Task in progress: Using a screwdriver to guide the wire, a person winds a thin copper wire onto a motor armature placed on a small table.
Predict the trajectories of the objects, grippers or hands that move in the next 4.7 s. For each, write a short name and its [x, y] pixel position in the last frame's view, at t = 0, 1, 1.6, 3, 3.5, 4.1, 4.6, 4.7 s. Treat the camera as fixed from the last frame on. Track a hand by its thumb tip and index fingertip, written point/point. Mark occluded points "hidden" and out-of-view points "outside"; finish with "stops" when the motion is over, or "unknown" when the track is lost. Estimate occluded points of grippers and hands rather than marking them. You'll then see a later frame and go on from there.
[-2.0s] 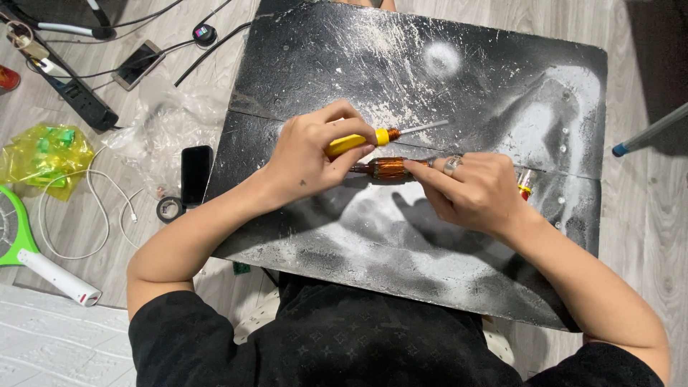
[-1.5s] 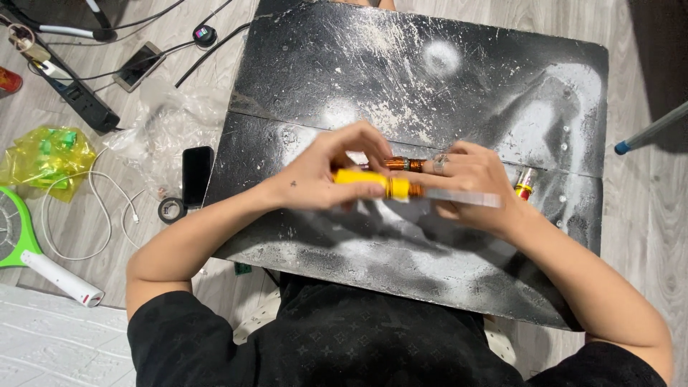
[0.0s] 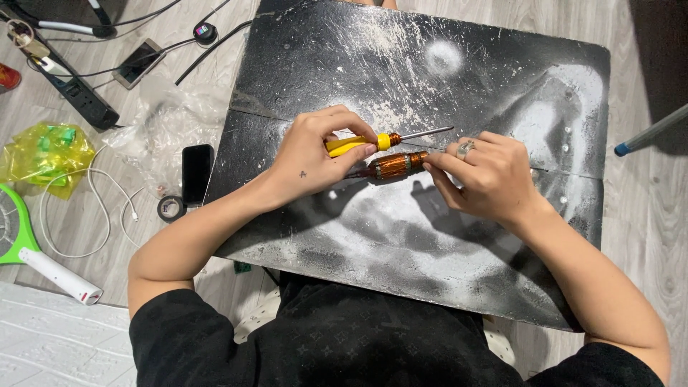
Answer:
yellow-handled screwdriver: [385, 141] [387, 146] [387, 138] [403, 218] [392, 198] [394, 142] [392, 227] [393, 217]
left hand: [371, 148]/[375, 143] [374, 154]/[377, 147] [375, 147]/[380, 141] [389, 218]/[405, 175] [379, 199]/[383, 193] [373, 142]/[380, 133] [383, 226]/[391, 219] [383, 213]/[388, 207]
right hand: [431, 160]/[435, 166] [423, 168]/[431, 173] [428, 175]/[422, 181] [416, 174]/[407, 177] [430, 164]/[436, 167] [418, 168]/[406, 175] [424, 161]/[426, 165] [428, 159]/[432, 163]

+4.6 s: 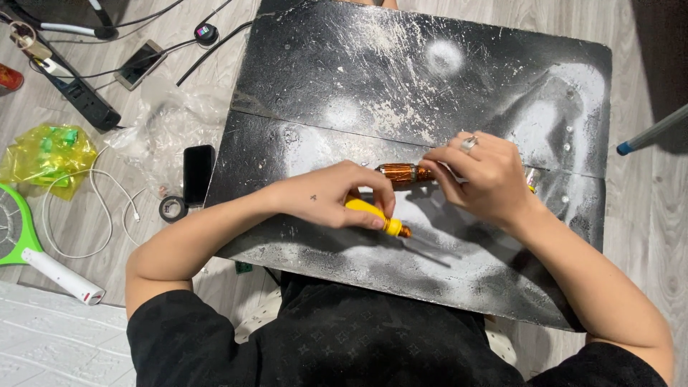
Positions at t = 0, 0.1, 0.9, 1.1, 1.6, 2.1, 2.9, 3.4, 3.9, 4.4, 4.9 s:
yellow-handled screwdriver: [393, 227] [394, 216] [397, 146] [403, 202] [383, 212] [381, 167] [371, 171] [375, 140] [403, 173] [393, 215] [393, 218]
left hand: [385, 225]/[393, 219] [384, 213]/[389, 207] [376, 150]/[384, 142] [388, 198]/[401, 163] [377, 209]/[382, 205] [368, 172]/[369, 172] [352, 173]/[358, 171] [357, 148]/[357, 151] [385, 167]/[391, 156] [382, 212]/[389, 187] [383, 217]/[389, 204]
right hand: [426, 161]/[428, 165] [430, 159]/[433, 163] [422, 171]/[411, 175] [426, 157]/[418, 159] [404, 181]/[424, 185] [415, 172]/[422, 179] [414, 173]/[417, 178] [409, 181]/[408, 183] [418, 172]/[406, 166] [396, 189]/[407, 187] [399, 192]/[408, 191]

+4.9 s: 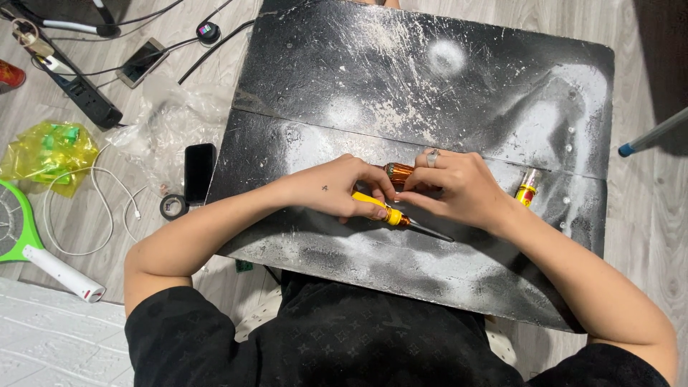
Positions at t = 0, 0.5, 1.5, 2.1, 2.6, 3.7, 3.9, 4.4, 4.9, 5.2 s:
yellow-handled screwdriver: [394, 217] [394, 217] [407, 197] [405, 188] [406, 200] [414, 240] [414, 239] [415, 238] [419, 212] [412, 201]
copper-wound motor armature: [400, 174] [399, 174] [378, 166] [379, 164] [392, 161] [377, 162] [373, 164] [372, 171] [380, 190] [386, 203]
left hand: [385, 217]/[391, 204] [385, 216]/[390, 207] [391, 195]/[400, 188] [389, 186]/[398, 177] [392, 197]/[398, 189] [402, 240]/[408, 231] [403, 239]/[411, 228] [402, 240]/[410, 226] [404, 211]/[419, 198] [393, 202]/[405, 190]
right hand: [400, 192]/[409, 191] [398, 192]/[410, 192] [400, 205]/[408, 178] [409, 185]/[403, 164] [408, 172]/[405, 149] [405, 180]/[408, 155] [401, 179]/[402, 178] [406, 180]/[410, 184] [409, 171]/[409, 170] [415, 167]/[416, 166]

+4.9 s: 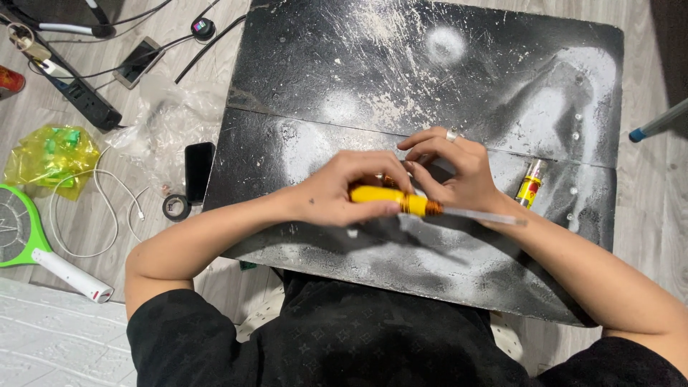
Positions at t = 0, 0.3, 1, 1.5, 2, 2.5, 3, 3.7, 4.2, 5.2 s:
yellow-handled screwdriver: [416, 205] [409, 194] [385, 129] [405, 191] [391, 202] [375, 116] [377, 148] [372, 108] [400, 207] [373, 99]
copper-wound motor armature: [373, 185] [379, 198] [393, 234] stops
left hand: [401, 205]/[416, 191] [390, 196]/[402, 183] [368, 144]/[368, 143] [389, 190]/[403, 155] [379, 199]/[396, 183] [360, 128]/[367, 122] [359, 159]/[367, 152] [355, 127]/[377, 117] [383, 201]/[406, 164] [359, 109]/[363, 106]
right hand: [406, 163]/[407, 162] [413, 159]/[414, 158] [427, 163]/[419, 162] [409, 160]/[404, 161] [404, 163]/[429, 163] [419, 162]/[416, 163] [436, 135]/[434, 138] [401, 189]/[386, 185] [415, 163]/[401, 161] [414, 173]/[404, 172]

